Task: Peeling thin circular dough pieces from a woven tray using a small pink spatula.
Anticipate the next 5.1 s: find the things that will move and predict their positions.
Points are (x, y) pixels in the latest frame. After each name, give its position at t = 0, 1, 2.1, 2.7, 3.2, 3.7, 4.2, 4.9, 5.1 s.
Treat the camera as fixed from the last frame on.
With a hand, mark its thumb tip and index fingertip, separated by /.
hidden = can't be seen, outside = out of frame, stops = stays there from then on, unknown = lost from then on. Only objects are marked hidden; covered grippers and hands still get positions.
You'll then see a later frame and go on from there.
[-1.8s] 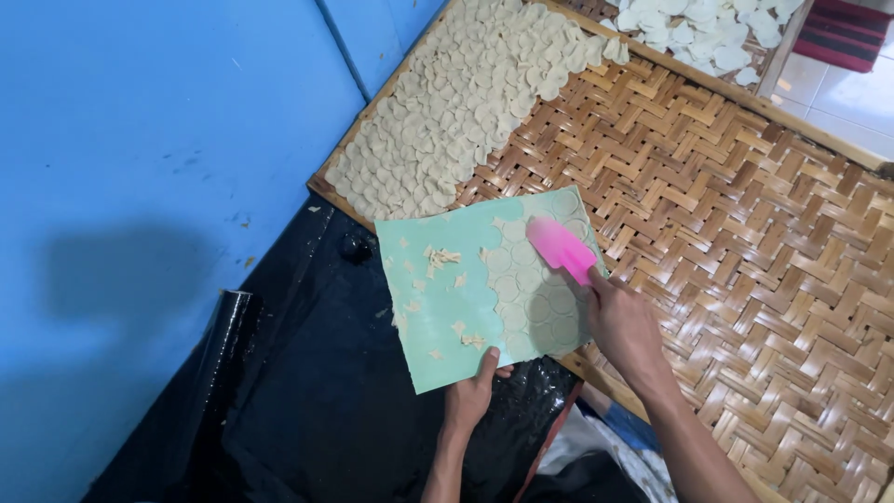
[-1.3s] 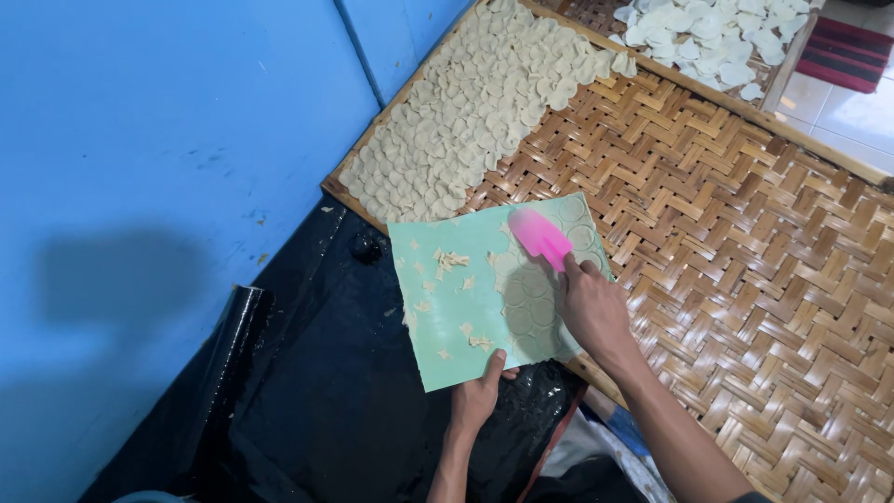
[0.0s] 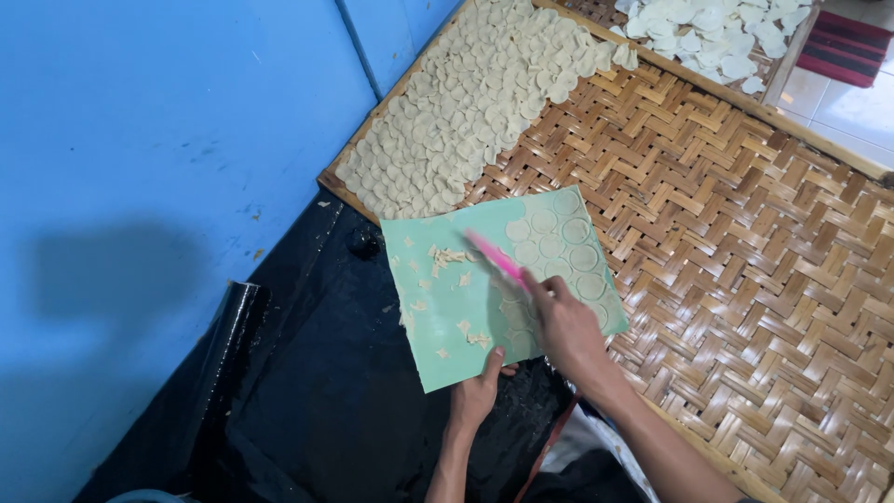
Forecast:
pink spatula: (497, 260) (562, 246) (584, 187) (667, 80) (683, 71) (610, 230) (610, 226) (593, 220) (587, 223)
thin round dough piece: hidden (542, 226) (550, 160) (645, 52) stops
right hand: (539, 306)/(529, 269) (582, 289)/(585, 266) (606, 236)/(603, 221) (669, 113)/(679, 106) (686, 135)/(689, 96) (626, 280)/(632, 254) (623, 270)/(631, 253) (616, 262)/(616, 242) (613, 268)/(612, 248)

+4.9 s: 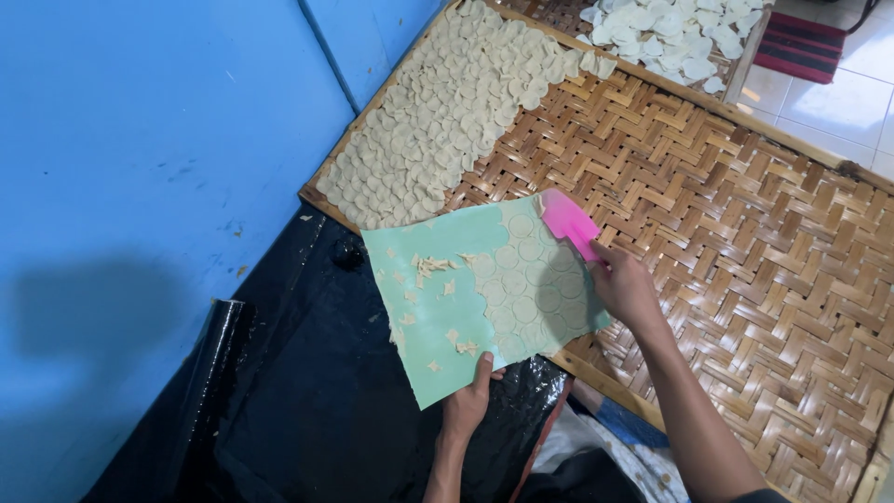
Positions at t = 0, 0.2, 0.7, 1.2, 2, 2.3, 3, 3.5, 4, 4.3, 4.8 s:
pink spatula: (570, 224) (564, 226) (616, 147) (641, 98) (598, 156) (575, 240) (563, 237) (559, 239) (586, 161) (606, 102) (608, 82)
thin round dough piece: (543, 205) (531, 208) (593, 121) (622, 74) stops
thin round dough piece: hidden hidden hidden hidden hidden (531, 225) (528, 223) (519, 223) (555, 141) (583, 83) (579, 73)
right hand: (594, 263)/(593, 244) (591, 269)/(589, 250) (624, 187)/(631, 177) (642, 132)/(651, 125) (619, 201)/(620, 186) (597, 276)/(602, 258) (583, 273)/(589, 266) (593, 274)/(588, 261) (608, 199)/(607, 188) (615, 136)/(623, 126) (621, 120)/(626, 100)

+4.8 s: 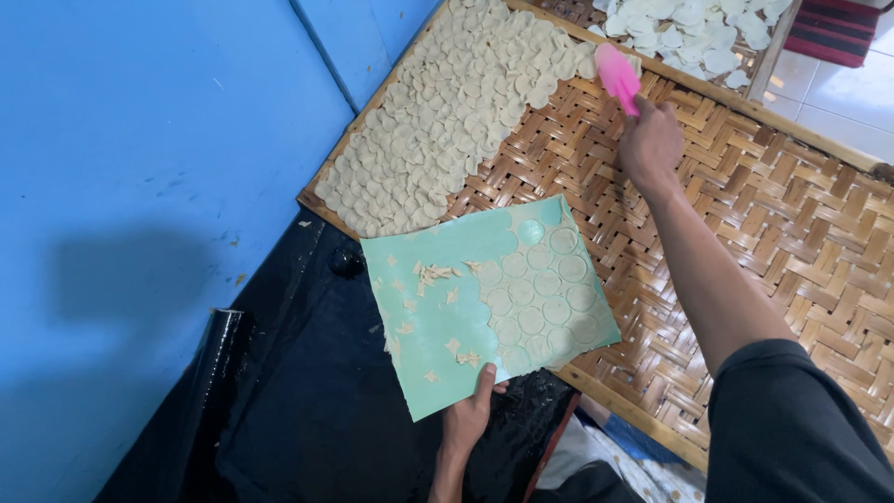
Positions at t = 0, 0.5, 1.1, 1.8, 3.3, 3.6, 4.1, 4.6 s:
pink spatula: (619, 77) (572, 173) (549, 270) (543, 271) (627, 80) (630, 84) (544, 190) (515, 279)
green sheet with cut dough circles: (489, 303) (485, 304) (473, 301) (471, 301) (480, 301) (479, 300) (467, 304) (461, 299)
thin round dough piece: hidden hidden (512, 259) (505, 259) (598, 59) (592, 68) stops
right hand: (632, 117)/(639, 95) (598, 222)/(601, 198) (582, 311)/(579, 287) (581, 310)/(577, 288) (634, 121)/(643, 107) (641, 128)/(646, 107) (581, 236)/(578, 212) (550, 315)/(547, 292)

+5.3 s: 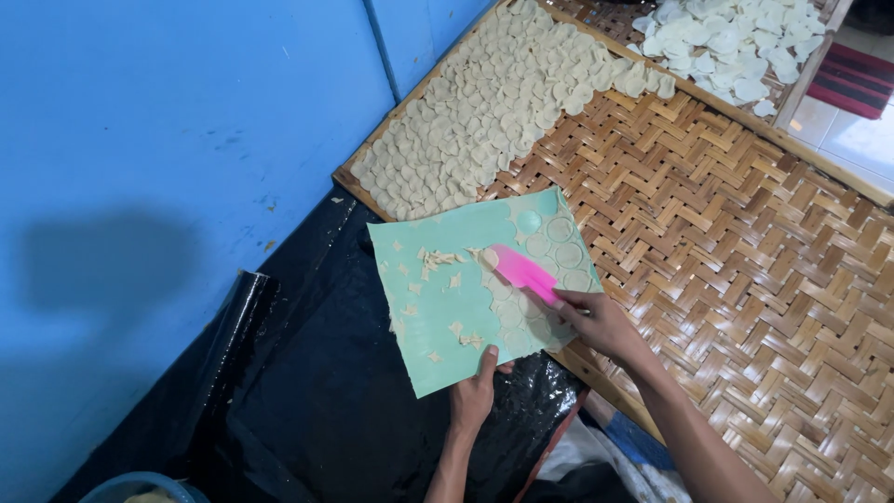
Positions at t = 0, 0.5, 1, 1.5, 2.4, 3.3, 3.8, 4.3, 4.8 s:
pink spatula: (525, 272) (532, 261) (536, 244) (538, 242) (530, 241) (541, 246) (546, 249) (545, 235) (630, 129)
thin round dough piece: (489, 257) (499, 244) (501, 243) (500, 228) (496, 229) (503, 230) (500, 235) (506, 216) (595, 110)
right hand: (558, 307)/(554, 292) (567, 298)/(562, 282) (575, 274)/(567, 254) (569, 283)/(566, 259) (562, 284)/(559, 257) (570, 293)/(568, 267) (574, 289)/(573, 269) (579, 276)/(569, 263) (646, 167)/(652, 154)

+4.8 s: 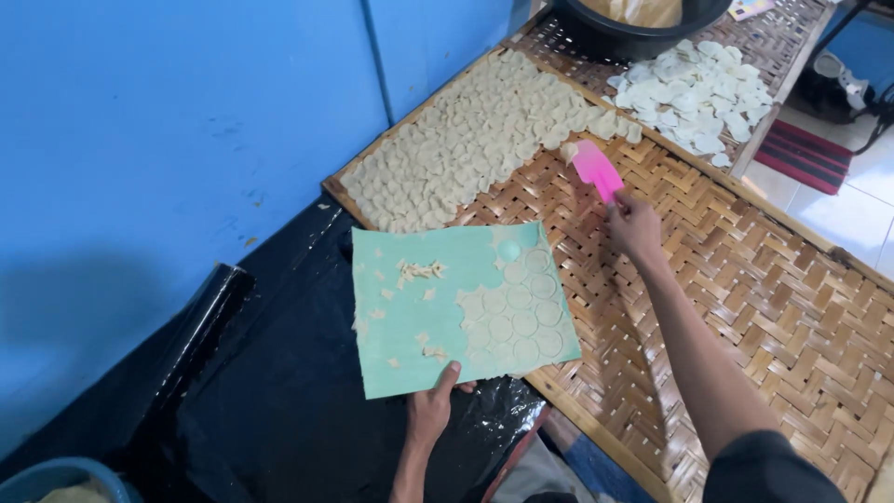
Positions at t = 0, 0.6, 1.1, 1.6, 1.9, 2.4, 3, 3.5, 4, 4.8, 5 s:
pink spatula: (598, 170) (601, 143) (592, 144) (508, 314) (502, 313) (505, 293) (482, 311) (507, 284) (505, 315) (509, 320) (504, 325)
green sheet with cut dough circles: (464, 307) (465, 306) (461, 303) (447, 301) stops
thin round dough piece: (568, 151) (578, 128) hidden hidden hidden hidden hidden hidden hidden hidden hidden
left hand: (456, 364)/(467, 370) (456, 360)/(466, 365) (453, 358)/(464, 359) (429, 363)/(437, 364) stops
right hand: (611, 204)/(616, 194) (613, 176)/(615, 154) (603, 198)/(610, 171) (542, 366)/(538, 336) (541, 358)/(532, 328) (544, 342)/(534, 310) (532, 348)/(514, 319) (540, 332)/(536, 302) (542, 361)/(536, 332) (547, 364)/(542, 338) (542, 362)/(536, 343)

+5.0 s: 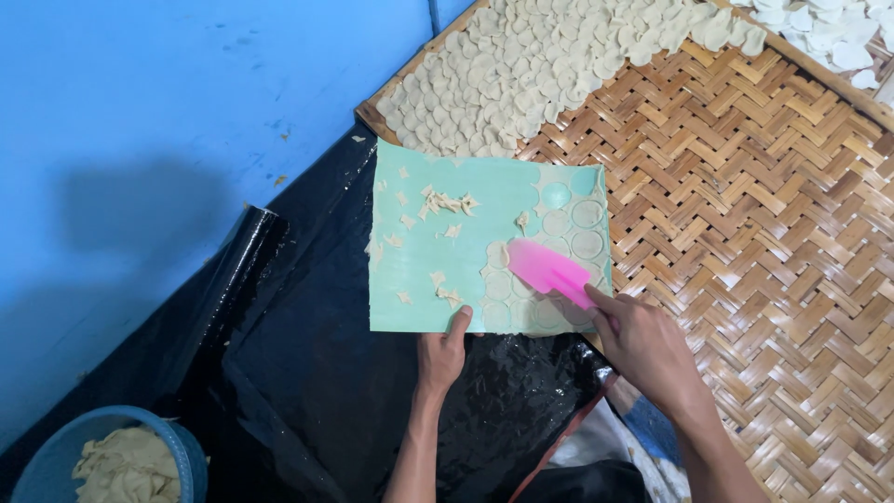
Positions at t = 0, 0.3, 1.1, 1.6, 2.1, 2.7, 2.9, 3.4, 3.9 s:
pink spatula: (550, 271) (538, 265) (647, 112) (660, 90) (670, 81) (591, 223) (612, 239) (616, 231) (605, 228)
thin round dough piece: (499, 254) (498, 249) (616, 85) (632, 63) (638, 59) hidden hidden hidden hidden
right hand: (592, 314)/(586, 292) (586, 308)/(580, 286) (661, 155)/(668, 143) (668, 128)/(674, 119) (681, 140)/(697, 97) (627, 270)/(630, 245) (643, 288)/(649, 264) (645, 275)/(652, 254) (638, 268)/(637, 253)

